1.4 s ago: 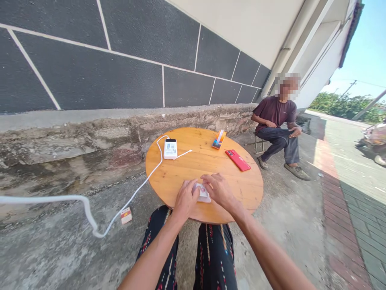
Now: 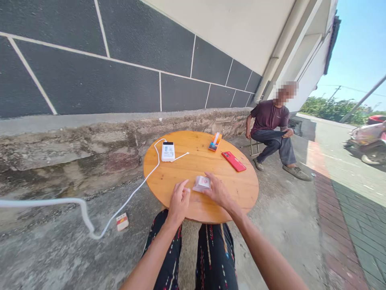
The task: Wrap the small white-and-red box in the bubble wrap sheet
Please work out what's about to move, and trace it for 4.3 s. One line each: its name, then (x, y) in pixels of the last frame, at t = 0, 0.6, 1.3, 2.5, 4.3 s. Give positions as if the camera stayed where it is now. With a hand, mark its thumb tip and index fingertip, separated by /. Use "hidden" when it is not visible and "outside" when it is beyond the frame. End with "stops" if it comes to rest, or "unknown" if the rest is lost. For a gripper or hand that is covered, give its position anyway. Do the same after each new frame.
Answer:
left hand: (187, 189)/(189, 181) (196, 188)/(200, 178) (195, 189)/(197, 176) (185, 186)/(187, 176) (187, 185)/(191, 179)
right hand: (205, 191)/(206, 173) (209, 192)/(211, 177) (208, 193)/(211, 177) (221, 183)/(217, 179) (229, 212)/(228, 215)

